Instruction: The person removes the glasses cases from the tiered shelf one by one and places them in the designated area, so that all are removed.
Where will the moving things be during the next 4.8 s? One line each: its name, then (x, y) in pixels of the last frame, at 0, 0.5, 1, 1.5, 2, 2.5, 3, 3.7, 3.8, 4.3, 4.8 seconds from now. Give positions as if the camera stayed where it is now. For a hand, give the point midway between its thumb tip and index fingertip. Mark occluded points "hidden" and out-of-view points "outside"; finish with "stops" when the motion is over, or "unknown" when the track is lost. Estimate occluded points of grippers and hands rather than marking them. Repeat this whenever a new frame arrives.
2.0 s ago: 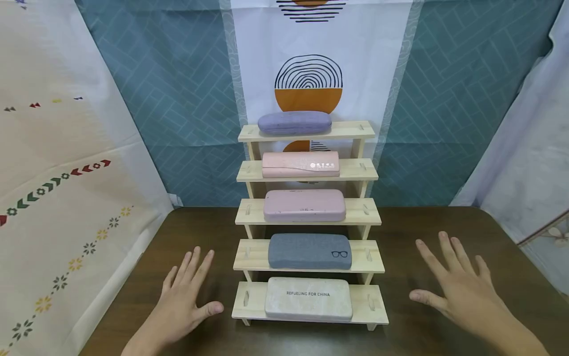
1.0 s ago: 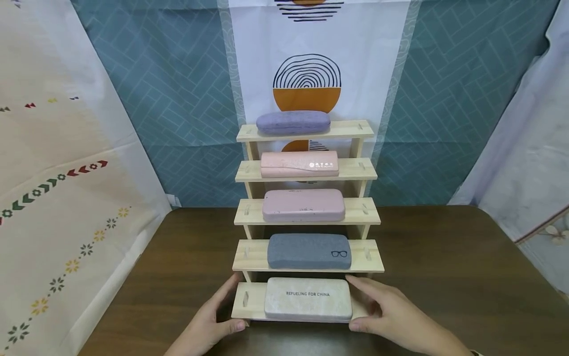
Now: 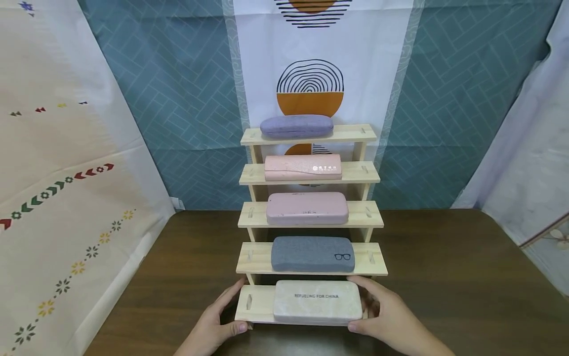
white glasses case with black text: (317, 302) (330, 305) (350, 306) (374, 307) (401, 309) (432, 308) (451, 312) (456, 320) stops
right hand: (345, 302) (358, 303) (378, 303) (403, 304) (434, 306) (466, 306) (482, 304) (485, 317) stops

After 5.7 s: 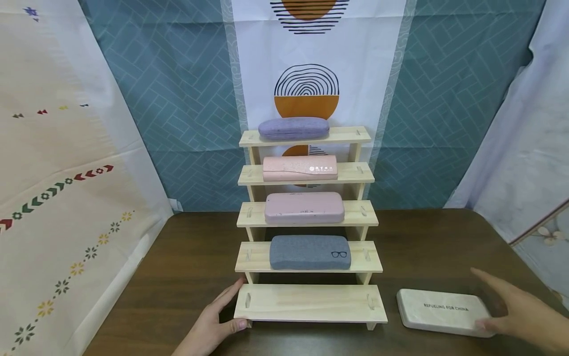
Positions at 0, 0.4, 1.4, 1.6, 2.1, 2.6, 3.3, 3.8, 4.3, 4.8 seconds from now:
blue-gray glasses case with glasses icon: (310, 252) (310, 252) (313, 253) (317, 253) (336, 261) (375, 261) (417, 261) (437, 267) (436, 273) (434, 278)
right hand: (471, 293) (410, 259) (336, 252) (341, 254) (360, 261) (402, 262) (445, 263) (466, 264) (460, 267) (454, 270)

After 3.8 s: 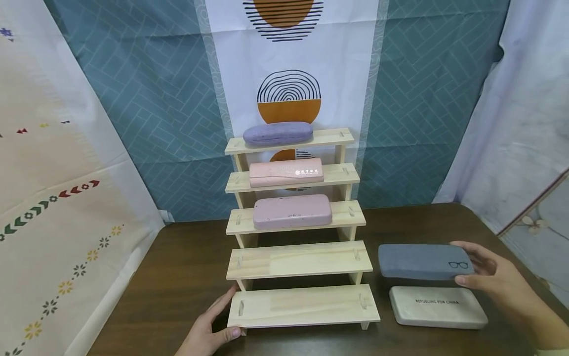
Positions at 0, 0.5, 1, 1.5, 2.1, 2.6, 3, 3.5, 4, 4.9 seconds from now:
blue-gray glasses case with glasses icon: (425, 262) (425, 268) (424, 272) (423, 273) (420, 275) (376, 304) stops
mauve rounded glasses case: (293, 212) (293, 212) (293, 212) (293, 212) (293, 212) (293, 212) (293, 212) (293, 212) (295, 213) (307, 211)
right hand: (453, 257) (449, 261) (444, 264) (440, 267) (439, 265) (421, 224) (371, 212) (315, 205) (315, 212) (327, 213)

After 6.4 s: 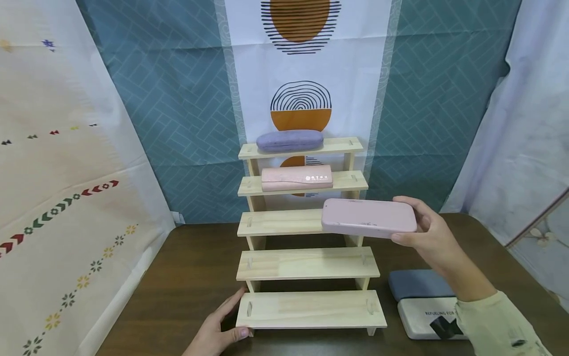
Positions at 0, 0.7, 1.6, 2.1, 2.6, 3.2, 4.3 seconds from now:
mauve rounded glasses case: (368, 218) (389, 219) (411, 229) (424, 240) (427, 249) (423, 253) (418, 257)
right hand: (391, 218) (411, 219) (433, 234) (445, 241) (444, 247) (440, 248) (429, 254)

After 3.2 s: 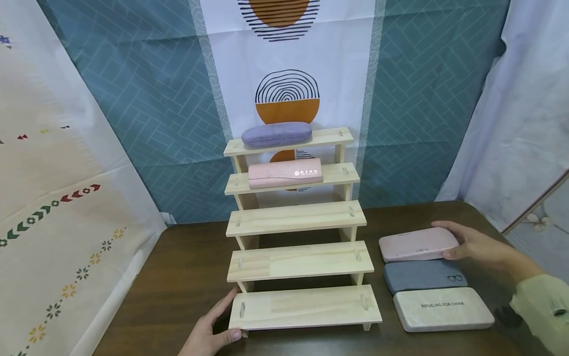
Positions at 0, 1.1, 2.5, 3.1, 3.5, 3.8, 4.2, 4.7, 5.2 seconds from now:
mauve rounded glasses case: (419, 244) (412, 248) (371, 269) stops
pink flap glasses case with silver logo: (285, 173) (285, 173) (285, 173) (286, 173) (289, 171) (292, 171) (298, 175) (316, 171) (331, 169)
right hand: (435, 239) (425, 245) (327, 165) (306, 171) (311, 168) (314, 166) (320, 168) (339, 165) (354, 163)

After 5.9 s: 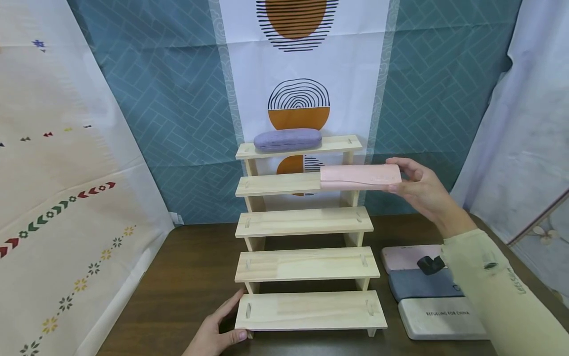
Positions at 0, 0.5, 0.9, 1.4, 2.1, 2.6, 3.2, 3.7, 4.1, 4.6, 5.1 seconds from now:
pink flap glasses case with silver logo: (360, 177) (377, 179) (392, 181) (411, 191) (408, 219) (408, 229) (407, 236) stops
right hand: (385, 174) (401, 181) (416, 185) (435, 192) (427, 215) (426, 224) (421, 233) (421, 233) (422, 231) (407, 179) (366, 136)

